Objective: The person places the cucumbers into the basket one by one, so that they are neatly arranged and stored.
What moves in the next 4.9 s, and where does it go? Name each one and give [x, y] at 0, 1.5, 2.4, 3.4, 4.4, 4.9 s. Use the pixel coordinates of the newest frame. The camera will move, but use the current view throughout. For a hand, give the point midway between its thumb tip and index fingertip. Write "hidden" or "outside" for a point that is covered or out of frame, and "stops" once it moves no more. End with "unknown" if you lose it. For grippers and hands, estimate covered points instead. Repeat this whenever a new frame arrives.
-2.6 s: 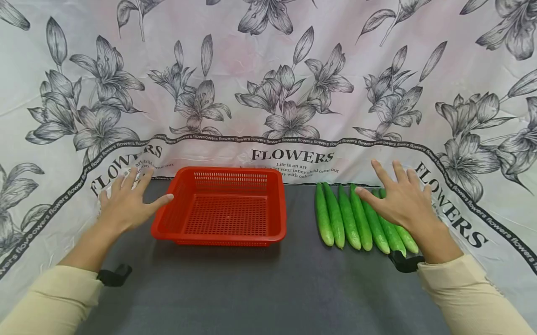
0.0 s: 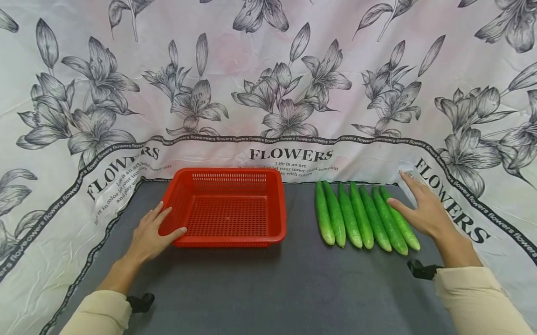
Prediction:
green cucumber: [399, 218] [399, 218] [399, 216] [402, 209] [390, 195] [370, 185]
right hand: [400, 185] [407, 202] [404, 218] [411, 215] [400, 202] [385, 193]

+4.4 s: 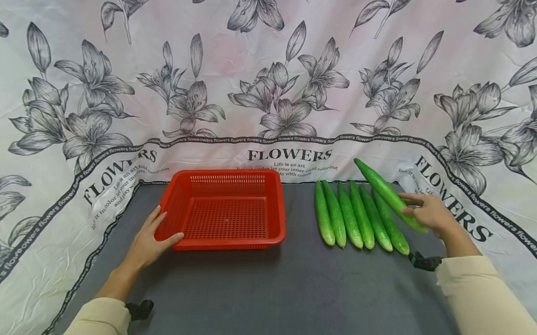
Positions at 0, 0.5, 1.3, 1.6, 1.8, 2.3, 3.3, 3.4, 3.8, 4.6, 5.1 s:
green cucumber: [389, 195] [368, 186] [332, 180] [317, 180] [304, 180] [275, 183] [236, 204] [235, 206] [226, 217] [226, 233] [226, 237]
right hand: [401, 201] [385, 192] [354, 187] [339, 187] [326, 185] [297, 188] [256, 205] [255, 206] [244, 216] [242, 229] [244, 234]

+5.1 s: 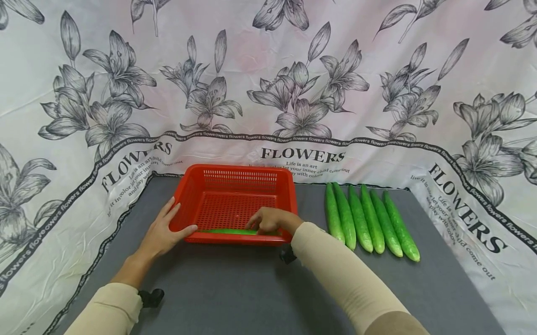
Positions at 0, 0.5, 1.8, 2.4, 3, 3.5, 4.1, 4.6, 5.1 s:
right hand: [256, 231] [254, 227] [269, 196] [309, 186] [348, 186] [377, 185] [399, 188] [405, 194] [405, 202]

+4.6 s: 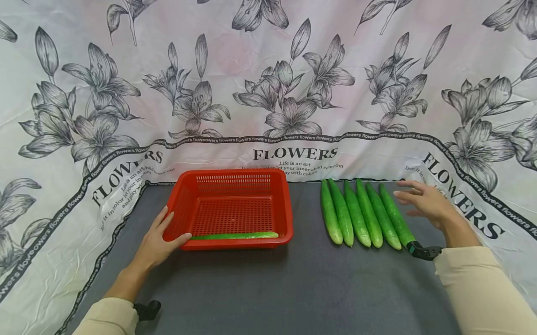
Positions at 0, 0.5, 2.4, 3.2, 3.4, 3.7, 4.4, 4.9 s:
green cucumber: [397, 219] [397, 219] [398, 218] [398, 198] [390, 192] [379, 186] [346, 173] [316, 172]
right hand: [398, 186] [399, 195] [404, 215] [401, 197] [395, 192] [385, 186] [357, 176] [333, 173]

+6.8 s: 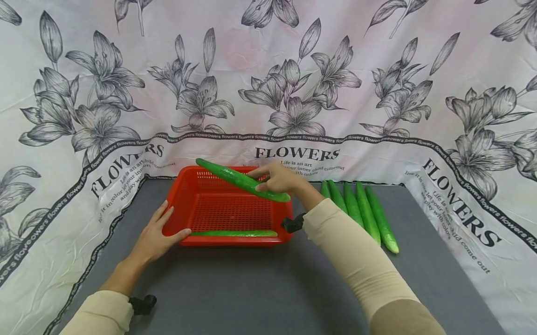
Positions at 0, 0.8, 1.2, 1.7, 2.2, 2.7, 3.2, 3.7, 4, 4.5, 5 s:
green cucumber: [243, 181] [233, 206] [230, 210] [231, 218] [232, 225] stops
right hand: [255, 182] [245, 203] [242, 208] [242, 215] [242, 220] [241, 215] [242, 202] [258, 186] [276, 185] [312, 182] [341, 180]

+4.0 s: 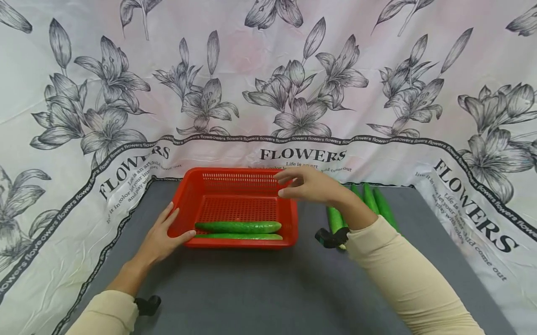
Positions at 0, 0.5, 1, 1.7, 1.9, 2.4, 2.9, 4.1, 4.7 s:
right hand: [280, 187] [316, 184] [346, 182] [375, 187] [379, 188] [387, 194] [393, 200] [393, 215] [392, 218]

